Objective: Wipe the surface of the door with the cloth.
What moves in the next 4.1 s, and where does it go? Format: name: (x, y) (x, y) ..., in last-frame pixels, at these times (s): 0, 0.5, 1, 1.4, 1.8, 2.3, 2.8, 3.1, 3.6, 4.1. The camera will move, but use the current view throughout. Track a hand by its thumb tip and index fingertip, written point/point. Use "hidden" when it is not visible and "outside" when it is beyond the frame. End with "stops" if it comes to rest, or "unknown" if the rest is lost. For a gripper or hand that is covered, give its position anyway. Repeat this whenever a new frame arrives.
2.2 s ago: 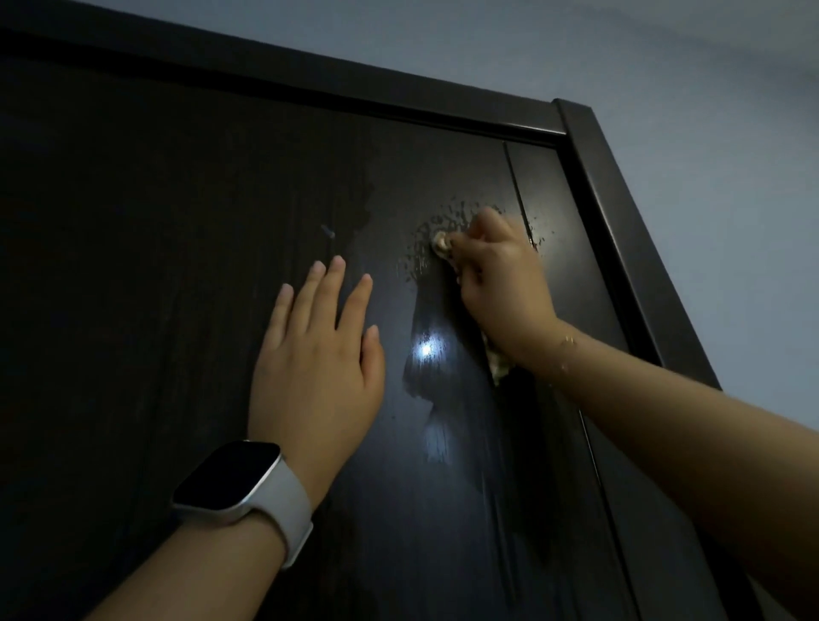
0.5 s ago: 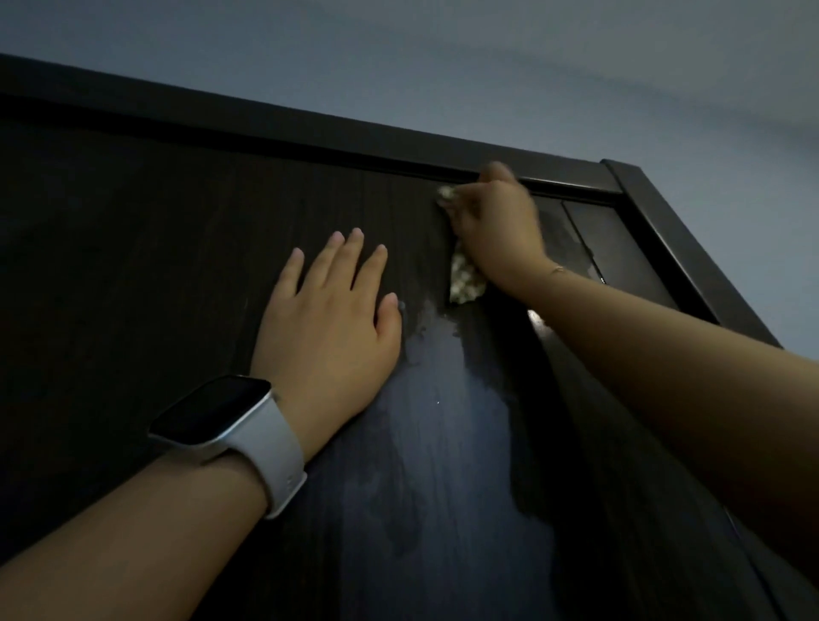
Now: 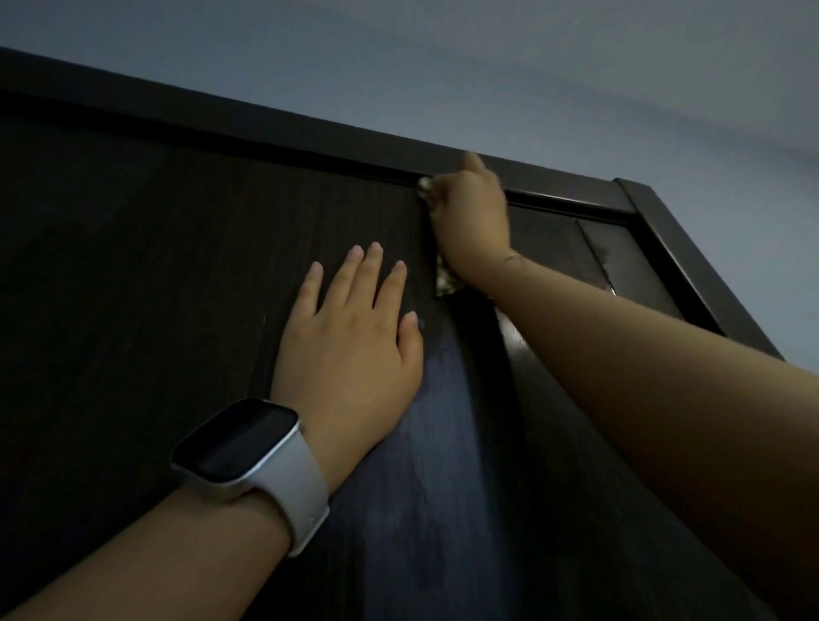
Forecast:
checkered cloth: (438, 237) (581, 262) (629, 264) (722, 368) (683, 323) (658, 310) (704, 385) (710, 410) (659, 363) outside
left hand: (414, 306)/(401, 242) (421, 303)/(403, 245) (627, 311)/(603, 260) (637, 328)/(599, 275) (636, 329)/(596, 277) (632, 328)/(597, 272) (622, 321)/(588, 271) (613, 318)/(589, 270) (605, 323)/(586, 273) (700, 418)/(644, 361)
right hand: (437, 191)/(430, 193) (580, 217)/(579, 230) (620, 224)/(615, 227) (682, 307)/(654, 300) (652, 270)/(637, 268) (630, 250)/(615, 245) (650, 309)/(635, 306) (650, 324)/(632, 324) (618, 290)/(603, 285) outside

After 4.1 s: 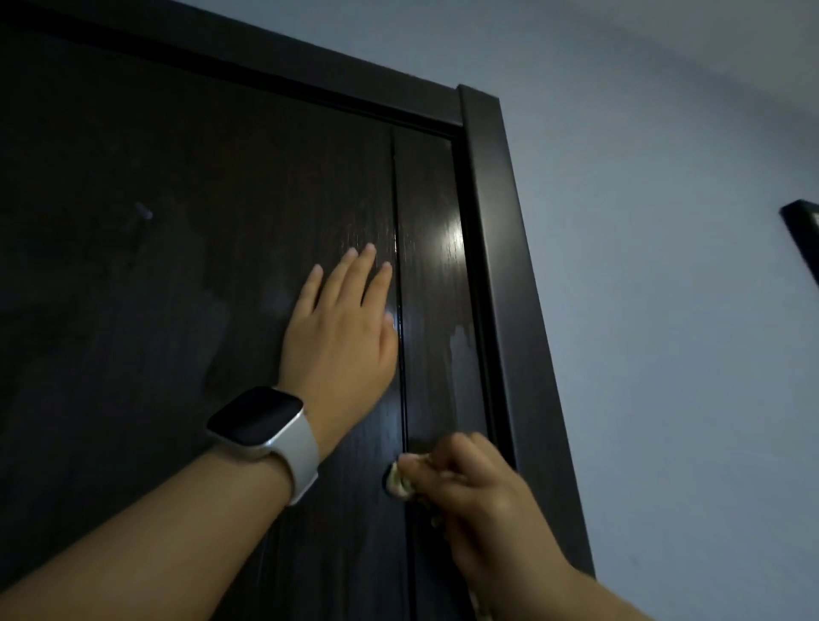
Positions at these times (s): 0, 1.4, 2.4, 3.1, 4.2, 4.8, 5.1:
checkered cloth: (404, 481) (476, 560) outside outside outside outside outside
left hand: (387, 311)/(380, 264) (403, 419)/(404, 359) (351, 608)/(346, 513) outside/(148, 569) outside/(135, 578) outside outside
right hand: (423, 475)/(396, 460) (504, 570)/(467, 526) outside/(419, 606) (375, 538)/(374, 503) outside outside outside

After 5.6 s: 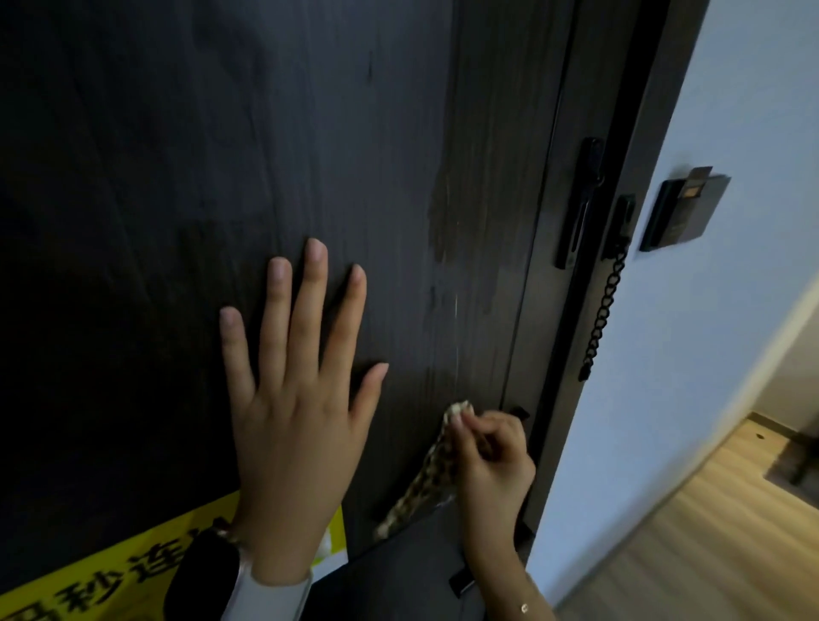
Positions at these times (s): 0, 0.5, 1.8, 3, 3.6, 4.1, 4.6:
checkered cloth: (435, 467) (444, 450) (459, 376) (445, 420) outside outside outside
left hand: (377, 355)/(343, 265) (377, 354)/(345, 265) (377, 356)/(345, 265) (377, 363)/(345, 268) outside/(371, 573) outside outside
right hand: (451, 421)/(457, 427) (460, 400)/(463, 404) (478, 321)/(482, 326) (461, 373)/(464, 375) (434, 587)/(430, 537) outside outside

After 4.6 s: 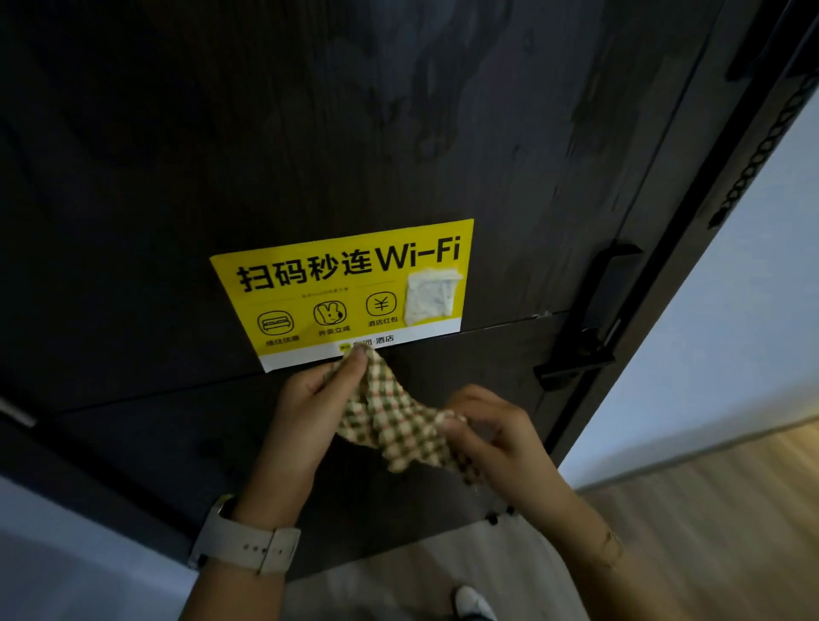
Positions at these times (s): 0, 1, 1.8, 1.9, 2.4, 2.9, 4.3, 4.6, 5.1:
checkered cloth: (394, 420) (373, 437) (409, 418) (418, 420) (558, 336) (527, 317) (504, 285) (502, 267) (520, 267)
left hand: (366, 351)/(383, 376) (307, 431)/(273, 404) (380, 402)/(384, 397) (398, 396)/(405, 392) (449, 336)/(451, 307) (460, 297)/(439, 229) (451, 289)/(442, 230) (451, 290)/(444, 230) (466, 286)/(449, 222)
right hand: (435, 417)/(439, 430) (423, 405)/(412, 391) (440, 389)/(434, 375) (433, 403)/(425, 385) (565, 328)/(593, 318) (520, 329)/(527, 314) (514, 298)/(508, 273) (511, 278)/(508, 256) (534, 278)/(528, 255)

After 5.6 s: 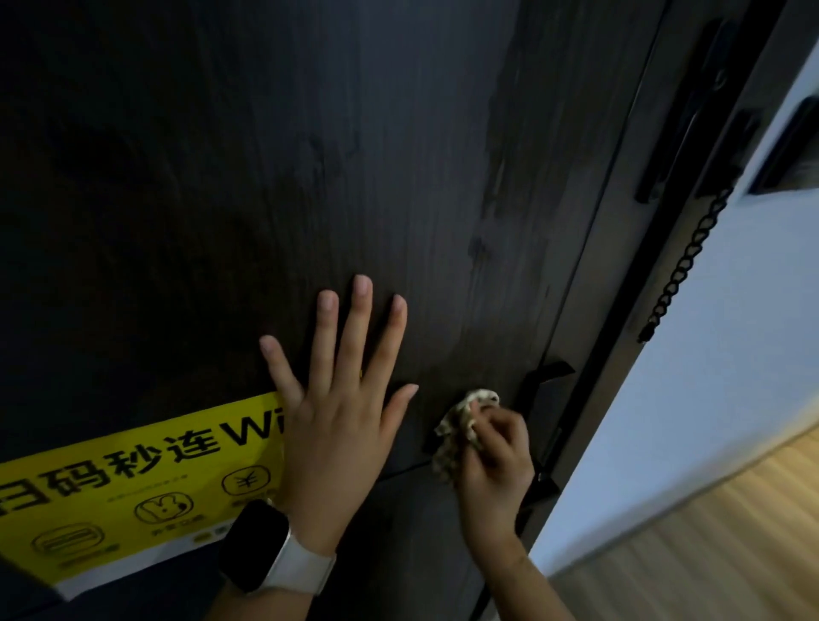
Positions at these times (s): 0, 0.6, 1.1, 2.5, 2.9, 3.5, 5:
checkered cloth: (461, 425) (537, 339) (553, 268) (592, 324) (612, 164) (634, 114) (489, 313)
left hand: (406, 378)/(389, 296) (422, 369)/(411, 276) (509, 315)/(504, 222) (499, 313)/(504, 220) (497, 317)/(504, 222) (496, 316)/(504, 221) (371, 362)/(354, 268)
right hand: (473, 433)/(459, 408) (543, 348)/(538, 325) (560, 285)/(550, 255) (600, 333)/(588, 323) (625, 187)/(620, 163) (643, 141)/(632, 120) (500, 323)/(498, 295)

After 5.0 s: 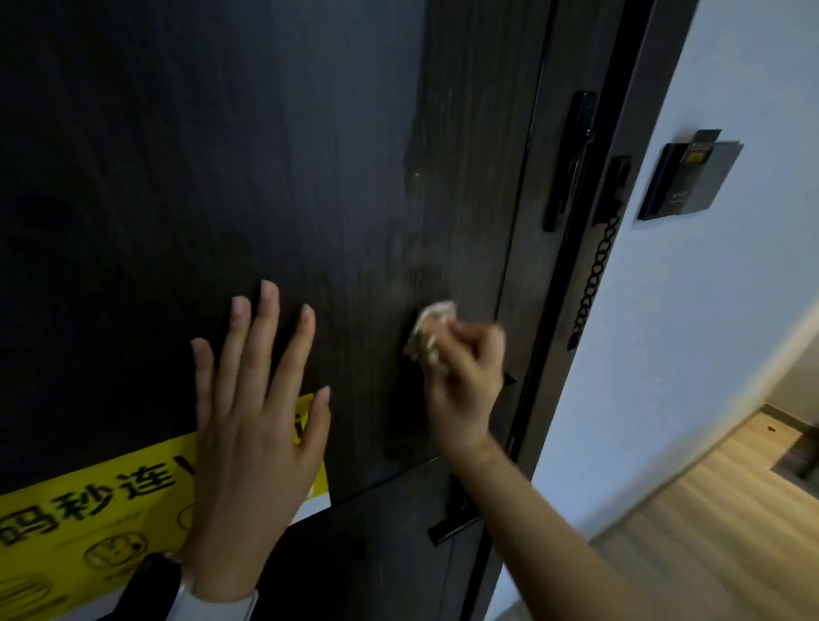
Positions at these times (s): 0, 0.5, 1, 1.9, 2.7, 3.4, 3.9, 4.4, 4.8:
checkered cloth: (429, 333) (397, 340) (361, 280) (414, 308) (182, 296) (458, 43) (220, 370) outside outside
left hand: (320, 384)/(298, 300) (293, 380)/(251, 304) (268, 402)/(257, 329) (181, 473)/(55, 398) (157, 350)/outside (154, 358)/(4, 238) (117, 408)/(20, 299) outside outside
right hand: (440, 341)/(434, 316) (403, 343)/(398, 328) (376, 290)/(351, 257) (421, 313)/(412, 303) (226, 297)/(162, 265) (459, 104)/(444, 45) (251, 375)/(194, 344) outside outside

